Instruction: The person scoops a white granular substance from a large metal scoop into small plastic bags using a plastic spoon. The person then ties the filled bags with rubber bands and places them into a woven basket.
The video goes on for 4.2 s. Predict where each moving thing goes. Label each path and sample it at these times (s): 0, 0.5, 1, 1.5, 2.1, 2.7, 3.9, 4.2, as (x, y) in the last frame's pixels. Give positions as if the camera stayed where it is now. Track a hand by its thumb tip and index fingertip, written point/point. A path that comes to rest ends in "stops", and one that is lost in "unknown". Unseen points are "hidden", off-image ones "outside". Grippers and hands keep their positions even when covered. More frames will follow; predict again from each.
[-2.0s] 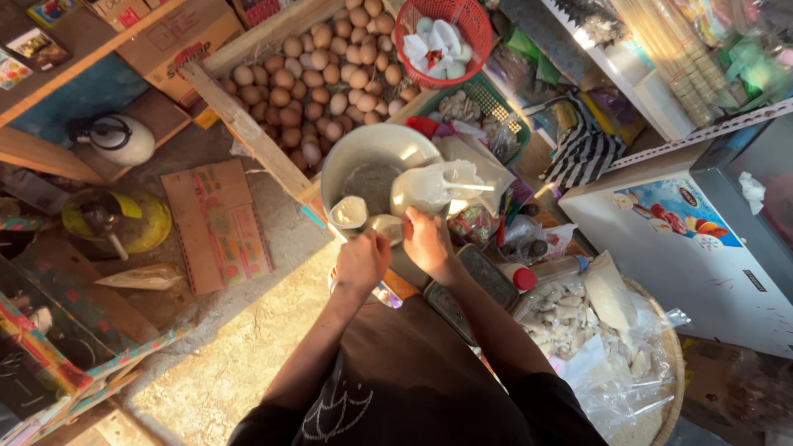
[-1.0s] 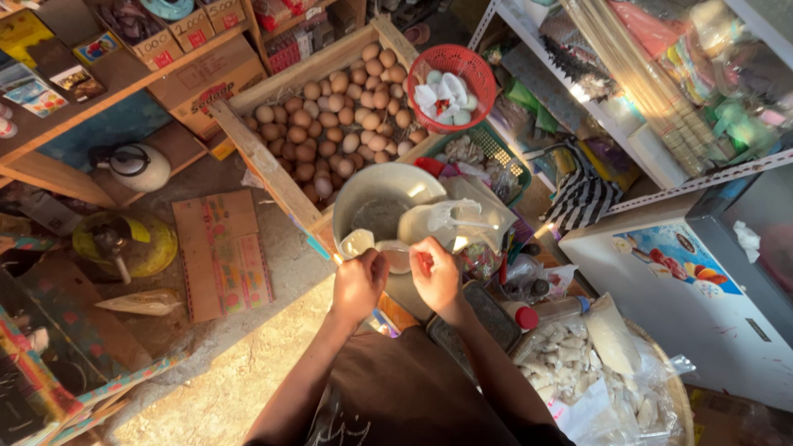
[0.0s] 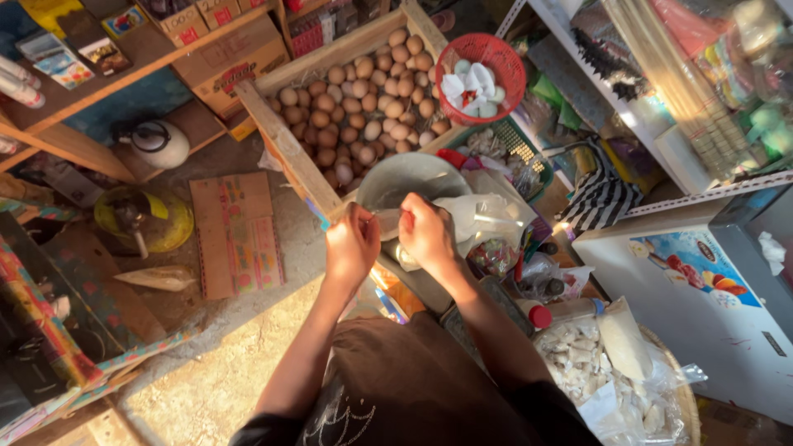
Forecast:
small plastic bag of white granules: (387, 224) (390, 217) (410, 216) (420, 210) (436, 209) (413, 222) (424, 216) (430, 213)
left hand: (374, 223)/(367, 223) (376, 205)/(373, 206) (403, 196)/(400, 198) (383, 184)/(429, 197) (389, 193)/(436, 194) (362, 203)/(422, 199) (385, 201)/(429, 198) (405, 208)/(432, 203)
right hand: (406, 214)/(407, 214) (404, 210)/(409, 211) (405, 236)/(410, 207) (439, 200)/(450, 196) (459, 203)/(466, 194) (431, 216)/(434, 213) (459, 192)/(461, 186) (456, 188)/(457, 182)

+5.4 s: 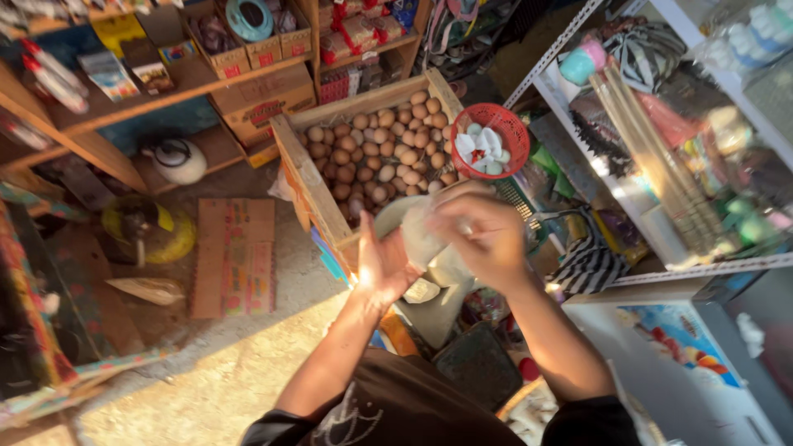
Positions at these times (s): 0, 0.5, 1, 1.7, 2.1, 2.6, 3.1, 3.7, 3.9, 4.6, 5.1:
small plastic bag of white granules: (423, 234) (425, 242) (444, 228) (452, 235) (438, 217) (426, 214) (418, 228) (384, 238) (368, 242) (376, 241) (376, 241)
small plastic bag of white granules: (420, 291) (420, 291) (420, 291) (420, 291) (420, 291) (420, 291) (420, 291) (420, 291) (420, 291) (410, 259) (422, 254)
left hand: (358, 203)/(429, 201) (371, 213)/(434, 214) (419, 232)/(426, 225) (448, 294)/(432, 217) (366, 208)/(429, 213) (363, 206)/(421, 207) (385, 209)/(425, 223) (331, 224)/(348, 226) (333, 232)/(343, 233) (362, 251)/(371, 246) (387, 240)/(417, 249)
right hand: (429, 227)/(432, 223) (436, 226)/(439, 224) (484, 188)/(484, 186) (481, 207)/(482, 208) (453, 199)/(459, 198) (450, 202)/(450, 198) (430, 215)/(437, 204) (372, 230)/(376, 226) (359, 239)/(360, 229) (420, 274)/(424, 272) (439, 249)/(440, 246)

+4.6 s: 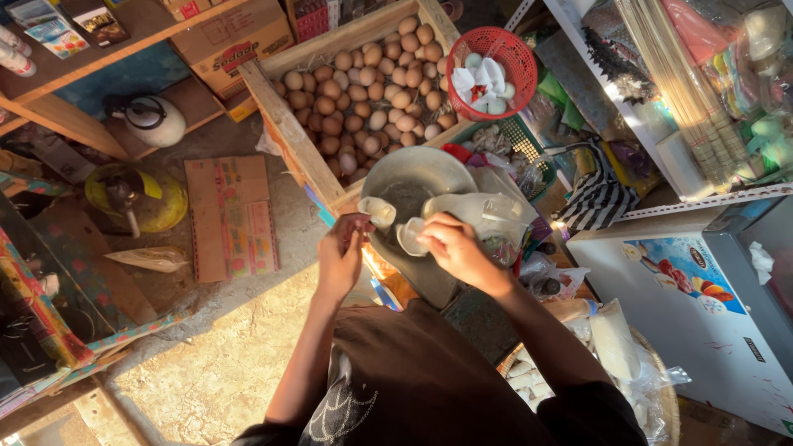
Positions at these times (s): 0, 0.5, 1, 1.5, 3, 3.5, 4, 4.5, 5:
small plastic bag of white granules: (414, 237) (427, 232) (431, 227) (431, 234) (432, 231) (423, 229) (415, 240) (439, 243) (442, 242)
left hand: (360, 223)/(369, 215) (385, 207)/(418, 213) (369, 198)/(426, 197) (376, 200)/(437, 203) (374, 203)/(433, 202) (342, 205)/(365, 194) (408, 247)/(404, 231) (416, 254)/(425, 239) (453, 188)/(447, 194)
right hand: (424, 241)/(427, 239) (444, 219)/(445, 215) (446, 216)/(448, 211) (439, 224)/(442, 219) (446, 224)/(447, 218) (434, 233)/(437, 230) (422, 259)/(418, 253) (520, 230)/(521, 229) (510, 207)/(514, 205)

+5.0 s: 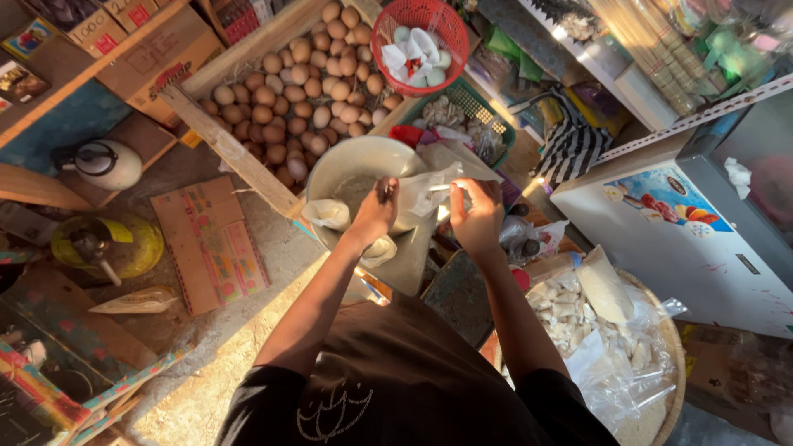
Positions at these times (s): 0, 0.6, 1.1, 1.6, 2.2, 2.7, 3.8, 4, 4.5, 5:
larger plastic bag of white granules: (421, 196) (419, 197) (445, 184) (422, 188) (413, 196) (413, 196) (414, 196) (413, 195) (418, 192) (402, 203)
white plastic spoon: (440, 187) (439, 193) (465, 189) (468, 187) (471, 204) (405, 242) (434, 191) (439, 192) (449, 194) (455, 191)
left hand: (396, 181)/(395, 187) (401, 177)/(386, 176) (436, 202)/(443, 189) (408, 218)/(414, 199) (356, 247)/(353, 234) (356, 263)/(339, 252) (392, 186)/(390, 182) (387, 190)/(384, 191) (395, 198)/(386, 173) (328, 228)/(326, 216)
right hand: (452, 189)/(454, 187) (455, 187)/(449, 191) (489, 187)/(481, 190) (508, 188)/(502, 191) (522, 201)/(519, 201) (439, 232)/(434, 231) (448, 187)/(447, 181) (435, 191)/(430, 185) (475, 190)/(471, 189) (493, 190)/(489, 186)

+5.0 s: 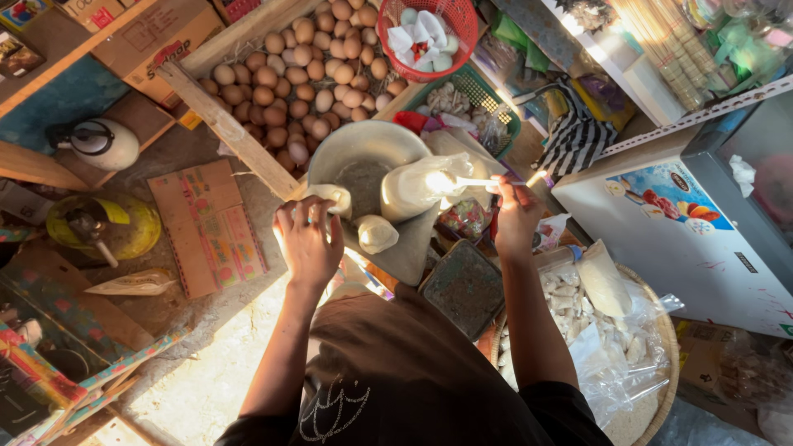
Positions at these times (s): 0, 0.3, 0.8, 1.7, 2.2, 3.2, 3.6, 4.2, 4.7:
white plastic spoon: (463, 182) (449, 203) (473, 187) (391, 194) (356, 198) (440, 185) (432, 194) (457, 183) (473, 182)
left hand: (335, 217)/(333, 205) (332, 225)/(333, 219) (335, 220)/(334, 210) (300, 226)/(297, 206) (278, 239)/(274, 220) (367, 218)/(369, 195) (321, 235)/(321, 214) (352, 250)/(358, 230) (365, 248)/(373, 230)
right hand: (501, 182)/(498, 177) (489, 200)/(483, 198) (516, 192)/(512, 186) (440, 189)/(433, 185) (386, 189)/(383, 187) (454, 190)/(449, 181) (447, 192)/(444, 187) (497, 183)/(490, 179) (513, 183)/(507, 182)

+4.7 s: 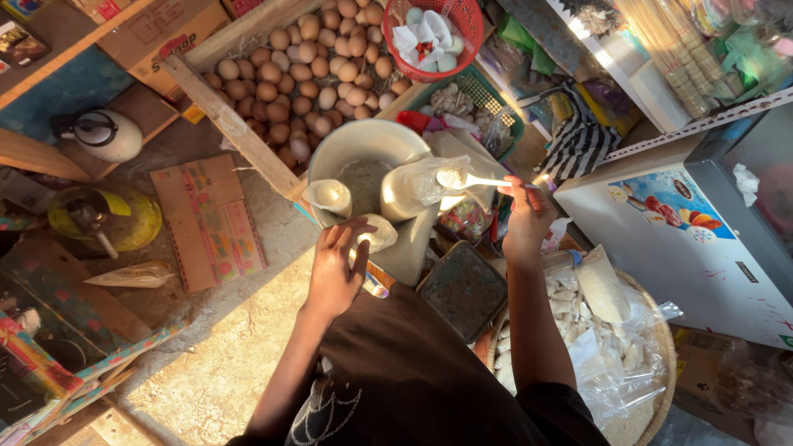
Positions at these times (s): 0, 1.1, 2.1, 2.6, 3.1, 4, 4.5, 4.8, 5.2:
larger plastic bag of white granules: (420, 186) (420, 186) (454, 180) (496, 163) (552, 267) (538, 275) (514, 275) (506, 269) (505, 272)
white plastic spoon: (475, 181) (407, 233) (556, 211) (604, 289) (654, 334) (625, 342) (621, 352) (597, 351) (555, 338)
left hand: (365, 246)/(373, 227) (344, 250)/(345, 222) (443, 198)/(445, 161) (456, 175)/(473, 164) (530, 254)/(537, 244) (511, 256)/(523, 258) (506, 293)/(511, 287) (495, 290)/(505, 286) (494, 306)/(509, 295)
right hand: (515, 182)/(509, 181) (439, 225)/(434, 222) (598, 236)/(585, 227) (637, 326)/(627, 315) (689, 373)/(679, 362) (662, 371)/(652, 361) (657, 381)/(646, 370) (630, 373)/(622, 363) (576, 358)/(571, 351)

